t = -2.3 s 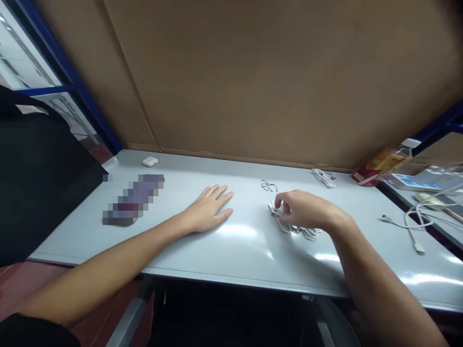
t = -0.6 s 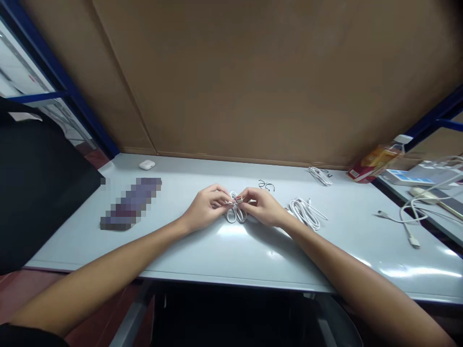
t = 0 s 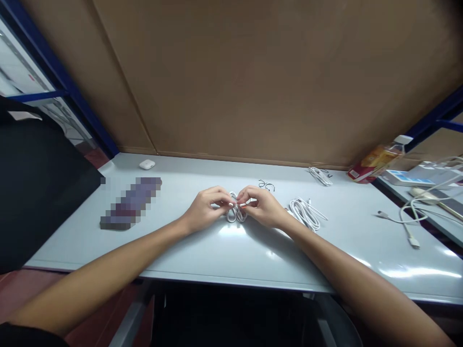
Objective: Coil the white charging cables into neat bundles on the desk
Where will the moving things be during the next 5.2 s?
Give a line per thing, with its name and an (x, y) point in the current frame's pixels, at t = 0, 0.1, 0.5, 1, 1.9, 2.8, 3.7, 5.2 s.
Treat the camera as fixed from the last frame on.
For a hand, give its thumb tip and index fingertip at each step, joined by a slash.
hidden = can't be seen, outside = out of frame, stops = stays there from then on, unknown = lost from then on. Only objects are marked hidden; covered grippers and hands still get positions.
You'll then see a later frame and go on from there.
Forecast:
white charging cable: (236, 210) (234, 205) (238, 202) (237, 202) (228, 204) (238, 208) (234, 198) (228, 190)
black twist tie: (270, 187) (270, 187) (270, 187) (270, 187) (270, 187) (270, 187) (270, 186) (230, 194)
left hand: (235, 205)/(236, 206) (231, 195)/(233, 193) (194, 168)/(199, 160) (202, 177)/(202, 169) (234, 202)/(233, 189) (233, 207)/(225, 221) (232, 203)/(220, 211) (228, 190)/(225, 202)
right hand: (241, 206)/(240, 208) (244, 201)/(241, 199) (276, 185)/(268, 175) (268, 198)/(261, 192) (233, 212)/(230, 202) (237, 216)/(235, 206) (274, 189)/(275, 190) (234, 197)/(232, 199)

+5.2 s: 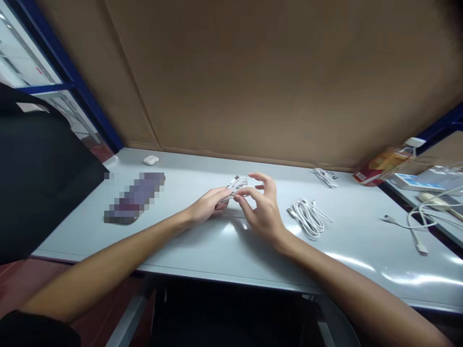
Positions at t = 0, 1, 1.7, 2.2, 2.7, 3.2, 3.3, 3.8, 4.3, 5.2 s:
white charging cable: (233, 189) (238, 227) (240, 233) (238, 216) (240, 204) (239, 196) (240, 197) (242, 197) (239, 191) (238, 190)
black twist tie: (235, 193) (237, 220) (235, 224) (233, 213) (235, 204) (236, 201) (236, 201) (237, 198) (238, 193) (237, 192)
left hand: (233, 188)/(230, 201) (234, 226)/(227, 231) (229, 234)/(220, 235) (233, 225)/(234, 222) (237, 210)/(234, 203) (228, 202)/(233, 201) (228, 203)/(235, 200) (235, 204)/(240, 198) (231, 196)/(235, 192) (231, 194)/(235, 188)
right hand: (239, 196)/(237, 197) (241, 222)/(241, 224) (238, 222)/(244, 226) (239, 210)/(241, 210) (239, 210)/(242, 210) (231, 198)/(234, 206) (230, 200)/(239, 211) (234, 204)/(246, 212) (236, 200)/(237, 206) (239, 191)/(238, 204)

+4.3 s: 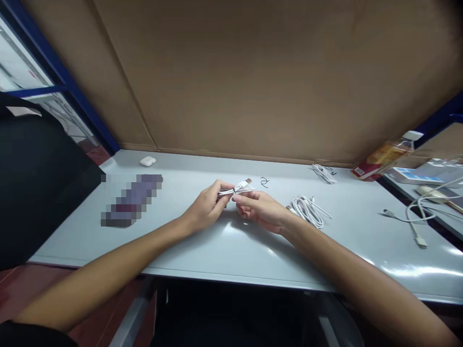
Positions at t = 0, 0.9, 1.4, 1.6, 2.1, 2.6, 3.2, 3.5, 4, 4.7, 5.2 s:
white charging cable: (236, 190) (234, 189) (233, 188) (231, 186) (230, 198) (223, 198) (234, 194) (231, 198) (232, 193) (222, 184) (222, 184)
white charging cable: (305, 211) (305, 211) (305, 211) (305, 211) (305, 211) (305, 211) (305, 211) (305, 211) (305, 211) (294, 222) (264, 215)
black twist tie: (234, 192) (233, 191) (233, 190) (232, 189) hidden hidden (232, 198) (232, 197) (231, 196) (223, 185) (223, 185)
left hand: (229, 194)/(233, 190) (228, 193)/(232, 187) (226, 194)/(231, 187) (227, 194)/(231, 187) (233, 204)/(231, 200) (226, 194)/(233, 204) (233, 202)/(224, 215) (229, 208)/(216, 214) (230, 206)/(226, 206) (230, 201)/(233, 197) (241, 218)/(251, 212)
right hand: (233, 199)/(235, 204) (236, 189)/(235, 203) (234, 194)/(235, 197) (232, 193)/(234, 201) (234, 202)/(235, 215) (239, 200)/(231, 205) (243, 199)/(241, 210) (237, 203)/(235, 210) (250, 199)/(246, 199) (280, 218)/(270, 211) (280, 208)/(274, 200)

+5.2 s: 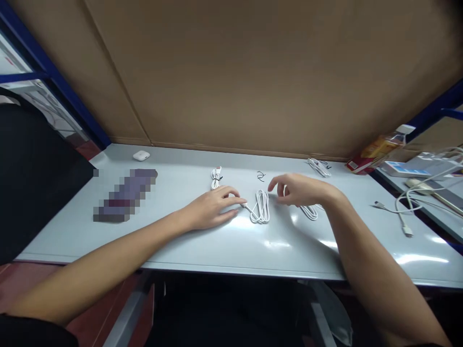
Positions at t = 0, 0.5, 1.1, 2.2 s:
white charging cable: (260, 206) (248, 211) (241, 203) (237, 205)
left hand: (237, 211)/(248, 205) (239, 213)/(241, 213) (242, 212)/(235, 205) (230, 215)/(235, 194)
right hand: (276, 201)/(270, 193) (248, 201)/(246, 199) (242, 201)/(239, 189) (244, 205)/(250, 213)

